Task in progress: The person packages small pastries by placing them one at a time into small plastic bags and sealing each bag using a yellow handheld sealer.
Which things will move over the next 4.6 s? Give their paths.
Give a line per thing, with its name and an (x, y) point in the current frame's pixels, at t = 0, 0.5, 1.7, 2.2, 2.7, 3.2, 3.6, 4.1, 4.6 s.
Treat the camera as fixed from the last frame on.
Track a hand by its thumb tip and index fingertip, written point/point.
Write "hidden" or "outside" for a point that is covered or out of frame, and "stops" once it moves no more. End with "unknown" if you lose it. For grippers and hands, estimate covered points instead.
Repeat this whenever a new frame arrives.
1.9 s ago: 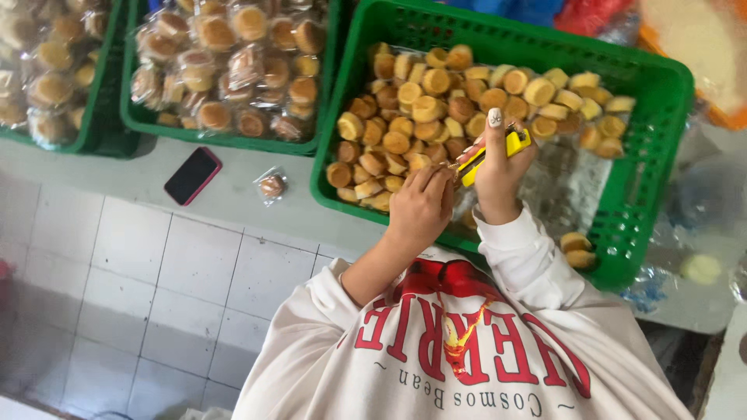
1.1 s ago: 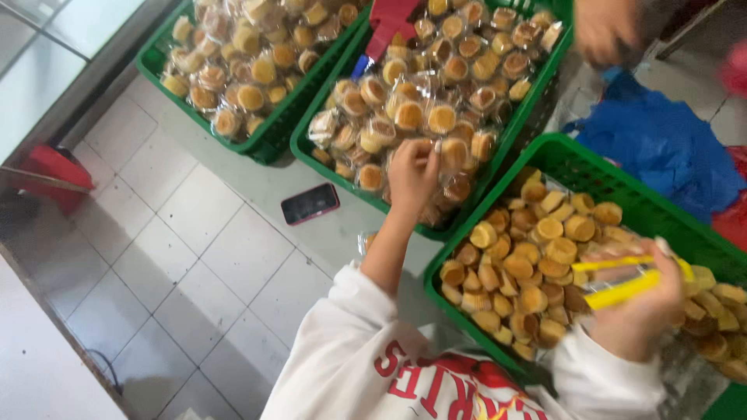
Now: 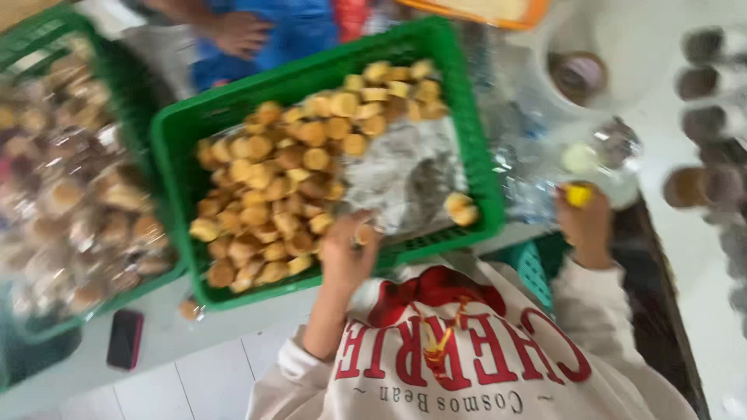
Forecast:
yellow handheld stapler: (578, 195) (509, 159) (364, 232) (290, 257) (304, 258) (334, 244) (338, 251) (356, 234) (367, 196)
small round pastry: hidden hidden hidden (256, 246) (277, 243) (285, 253) (296, 254) (319, 248) (313, 234)
clear plastic pastry pack: hidden (508, 127) (303, 243) (313, 213) (311, 229) (328, 233) (340, 231) (362, 222) (354, 206)
left hand: (369, 229)/(373, 216) (460, 213)/(464, 200) (226, 257)/(254, 228) (249, 239)/(268, 209) (232, 243)/(259, 225) (295, 262)/(273, 231) (305, 255)/(279, 237) (301, 239)/(301, 230) (301, 230)/(304, 232)
right hand: (556, 188)/(564, 186) (486, 158)/(515, 151) (359, 250)/(367, 226) (265, 261)/(268, 232) (278, 271)/(288, 222) (307, 261)/(307, 232) (307, 246)/(310, 234) (322, 231)/(328, 231) (369, 165)/(358, 188)

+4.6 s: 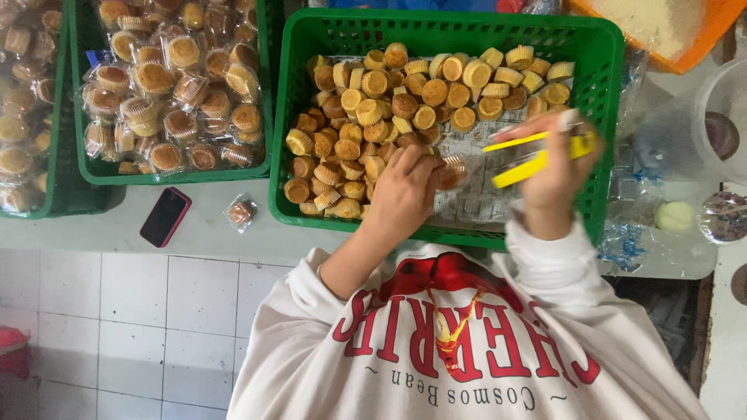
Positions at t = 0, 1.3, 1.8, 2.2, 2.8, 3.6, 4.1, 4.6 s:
yellow handheld stapler: (539, 154) (419, 93) (512, 125) (694, 224) (620, 192) (678, 241) (694, 274) (575, 257)
small round pastry: (447, 175) (144, 115) hidden hidden hidden hidden hidden hidden
clear plastic pastry pack: (451, 173) (144, 115) hidden hidden hidden hidden hidden hidden
clear plastic pastry pack: hidden hidden hidden hidden (617, 159) (642, 222) (674, 204) (544, 213)
left hand: (438, 167)/(439, 170) (156, 105)/(164, 107) (191, 120)/(157, 107) (350, 148)/(348, 140) (578, 213)/(592, 207) (635, 215)/(630, 214) (644, 193)/(629, 176) (540, 208)/(543, 204)
right hand: (569, 121)/(526, 144) (425, 51)/(414, 71) (533, 86)/(524, 105) (670, 198)/(677, 200) (611, 187)/(635, 184) (651, 222)/(654, 228) (736, 254)/(696, 242) (596, 216)/(540, 229)

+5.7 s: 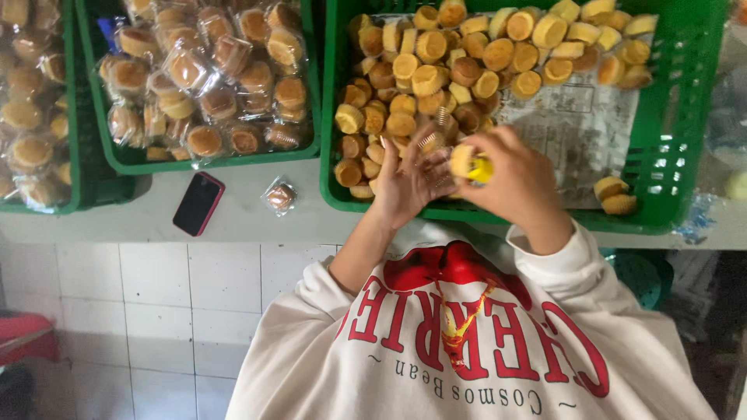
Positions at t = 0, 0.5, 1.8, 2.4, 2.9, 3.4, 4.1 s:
yellow handheld stapler: (480, 170) (541, 185) (605, 173) (661, 145) (575, 120) (492, 92) (524, 99)
small round pastry: (463, 160) (461, 162) (558, 187) (545, 169) (522, 156) (363, 150) (209, 9)
clear plastic pastry pack: (432, 149) (465, 157) (559, 184) (549, 166) (523, 153) (363, 150) (209, 9)
left hand: (384, 138)/(435, 126) (467, 165)/(448, 128) (544, 178)/(547, 168) (534, 158)/(528, 166) (512, 151)/(515, 153) (338, 153)/(339, 151) (232, 8)/(211, 7)
right hand: (459, 182)/(467, 144) (505, 182)/(514, 157) (572, 156)/(585, 162) (713, 100)/(659, 118) (559, 85)/(557, 104) (512, 36)/(497, 44) (545, 59)/(538, 68)

